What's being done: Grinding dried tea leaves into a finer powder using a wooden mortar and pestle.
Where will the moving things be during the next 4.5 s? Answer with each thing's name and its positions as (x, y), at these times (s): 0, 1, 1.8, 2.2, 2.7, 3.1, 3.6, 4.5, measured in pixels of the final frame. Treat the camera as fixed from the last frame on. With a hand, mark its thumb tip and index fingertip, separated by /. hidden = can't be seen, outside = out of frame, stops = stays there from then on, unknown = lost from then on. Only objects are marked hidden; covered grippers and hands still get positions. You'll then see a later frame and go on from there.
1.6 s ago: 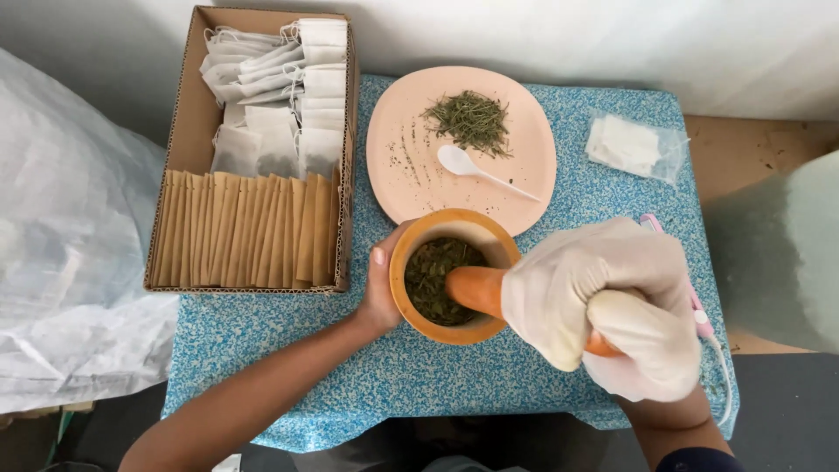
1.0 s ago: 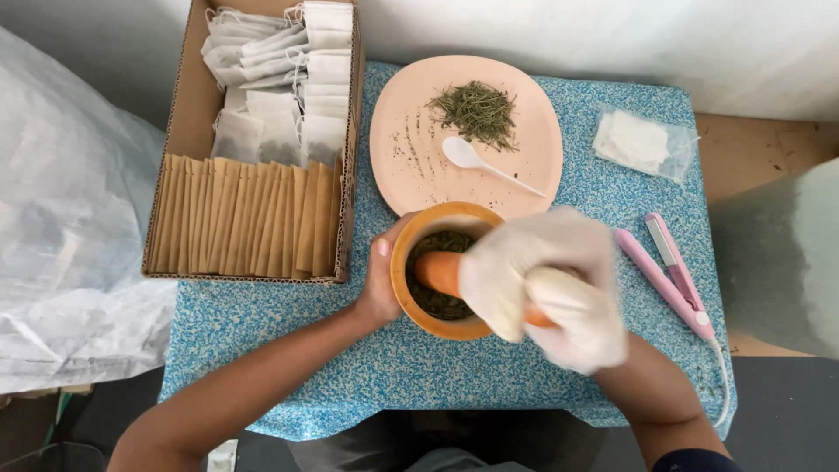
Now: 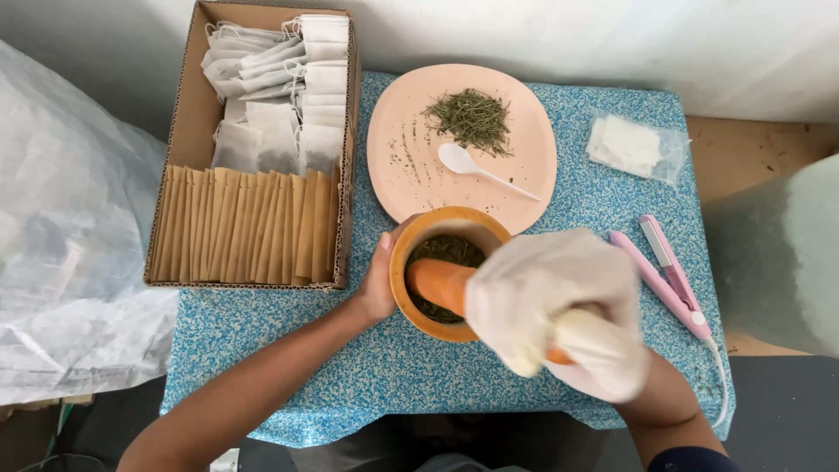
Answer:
wooden pestle: (485, 308) (514, 303) (532, 322) (494, 298) (524, 314) (491, 309) (506, 299) (474, 294)
left hand: (399, 242)/(444, 227) (381, 242)/(450, 227) (384, 243)/(449, 224) (376, 238)/(443, 221) (374, 236)/(444, 222) (382, 241)/(446, 224) stops
right hand: (507, 324)/(526, 359) (505, 317)/(513, 372) (543, 292)/(542, 358) (506, 272)/(504, 343) (541, 291)/(540, 349) (503, 283)/(499, 327) (526, 279)/(526, 333) (546, 292)/(505, 329)

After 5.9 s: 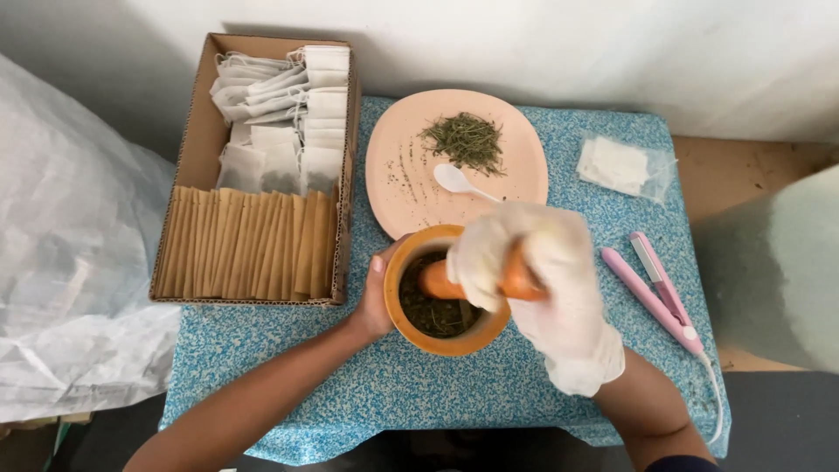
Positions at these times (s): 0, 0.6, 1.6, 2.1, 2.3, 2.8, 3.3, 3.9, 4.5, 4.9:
wooden pestle: (478, 277) (469, 281) (497, 289) (481, 289) (492, 318) (487, 307) (494, 316) (512, 406) (507, 404) (519, 408)
wooden mortar: (447, 290) (446, 288) (447, 292) (449, 291) (450, 292) (447, 287) (443, 290) (443, 353) stops
left hand: (380, 257)/(445, 244) (380, 255)/(445, 240) (380, 256)/(443, 238) (385, 252)/(447, 239) (382, 251)/(435, 212) (383, 257)/(445, 217) (389, 256)/(450, 225) (382, 368)/(420, 293) stops
right hand: (526, 227)/(476, 290) (584, 292)/(480, 300) (609, 319)/(515, 334) (588, 255)/(506, 273) (603, 286)/(523, 290) (606, 285)/(492, 331) (630, 349)/(521, 366) (669, 441)/(530, 460) (650, 427)/(510, 435) (669, 433)/(524, 439)

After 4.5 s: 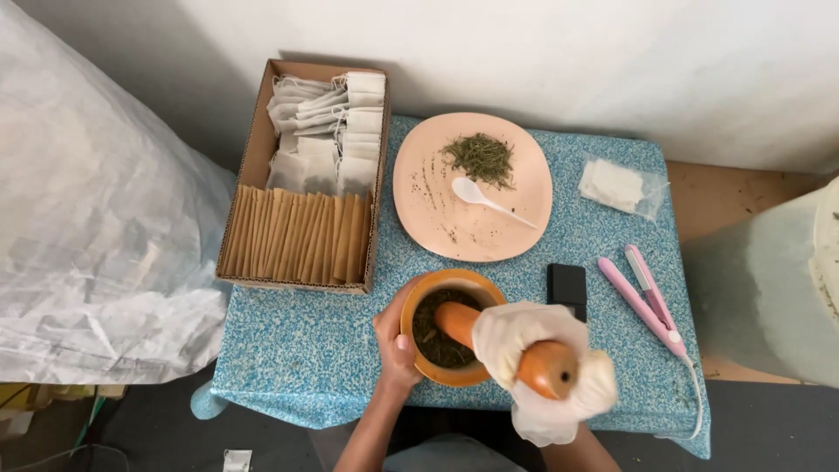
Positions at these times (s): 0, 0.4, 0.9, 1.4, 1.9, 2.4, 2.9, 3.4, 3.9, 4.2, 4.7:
wooden pestle: (502, 344) (510, 348) (516, 347) (522, 349) (544, 357) (552, 344) (527, 339) (521, 335) (521, 332) (525, 332) (511, 354)
wooden mortar: (455, 328) (453, 327) (455, 327) (477, 321) stops
left hand: (405, 334)/(436, 278) (404, 337)/(436, 280) (406, 336)/(437, 280) (429, 322)/(460, 274) (429, 322)/(462, 275) (422, 316)/(458, 264) (429, 323)/(458, 273) stops
right hand: (592, 348)/(504, 372) (606, 354)/(514, 376) (594, 349)/(519, 375) (606, 339)/(523, 374) (636, 361)/(547, 390) (600, 366)/(550, 388) (594, 340)/(530, 364) (552, 366)/(535, 377) (593, 353)/(553, 369) (582, 349)/(530, 366) (582, 378)/(512, 393)

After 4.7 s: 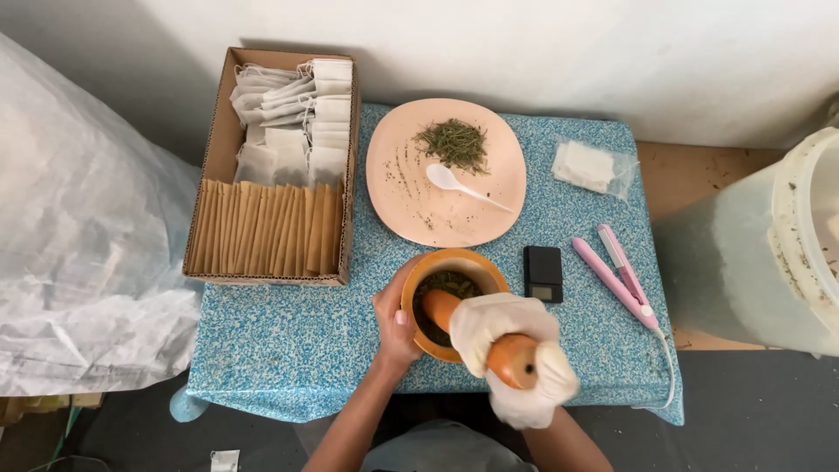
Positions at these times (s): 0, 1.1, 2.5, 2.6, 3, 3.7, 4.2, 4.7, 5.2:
wooden pestle: (477, 333) (504, 336) (507, 337) (483, 314) (497, 323) (476, 311) (487, 324) (509, 334) (504, 335)
left hand: (403, 308)/(432, 258) (402, 311)/(433, 258) (401, 312)/(431, 259) (405, 312)/(432, 258) (402, 314)/(433, 260) (390, 310)/(430, 256) stops
right hand: (543, 351)/(482, 373) (512, 372)/(506, 373) (546, 338)/(500, 369) (535, 325)/(492, 364) (538, 322)/(500, 349) (534, 270)/(478, 330) (551, 291)/(478, 338) (569, 298)/(506, 344) (561, 284)/(512, 341)

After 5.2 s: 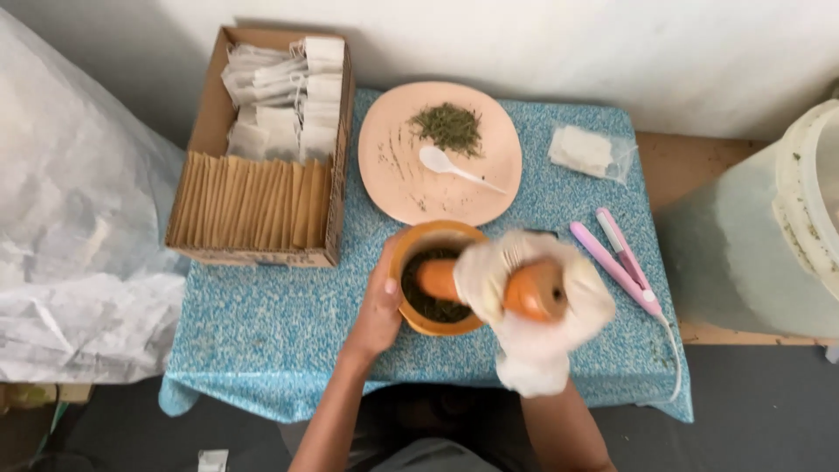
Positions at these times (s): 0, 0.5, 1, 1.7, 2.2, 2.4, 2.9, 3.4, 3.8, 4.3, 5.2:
wooden pestle: (488, 283) (448, 275) (464, 272) (464, 272) (464, 270) (455, 260) (454, 256) (481, 265) (486, 263) (489, 273) (454, 248)
left hand: (370, 270)/(415, 220) (390, 274)/(422, 224) (386, 271)/(419, 223) (378, 269)/(426, 229) (381, 264)/(426, 228) (380, 263)/(426, 226) (382, 266)/(427, 224) (381, 261)/(425, 224) (389, 268)/(423, 227) (389, 274)/(427, 232) (381, 267)/(425, 224)
right hand: (549, 224)/(497, 291) (512, 255)/(461, 295) (507, 282)/(467, 301) (530, 247)/(447, 282) (513, 227)/(447, 278) (518, 234)/(441, 275) (514, 226)/(442, 277) (561, 241)/(469, 287) (550, 231)/(501, 295) (568, 228)/(501, 288) (511, 194)/(478, 228)

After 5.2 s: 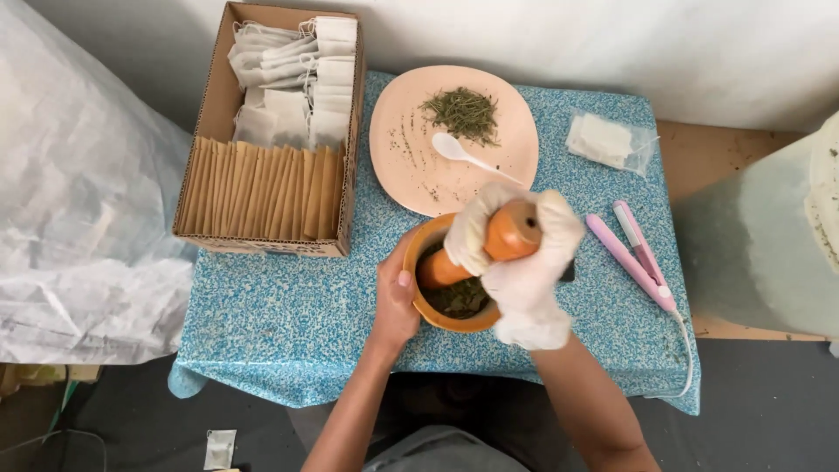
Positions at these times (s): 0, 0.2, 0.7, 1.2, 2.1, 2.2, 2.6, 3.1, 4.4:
wooden pestle: (477, 250) (474, 246) (496, 259) (535, 287) (520, 271) (504, 283) (514, 269) (484, 263) (487, 265)
right hand: (540, 195)/(502, 230) (552, 198)/(506, 239) (583, 229)/(484, 270) (656, 331)/(542, 306) (570, 231)/(513, 281) (581, 255)/(513, 294) (531, 210)/(492, 253) (558, 219)/(498, 262) (538, 212)/(489, 289)

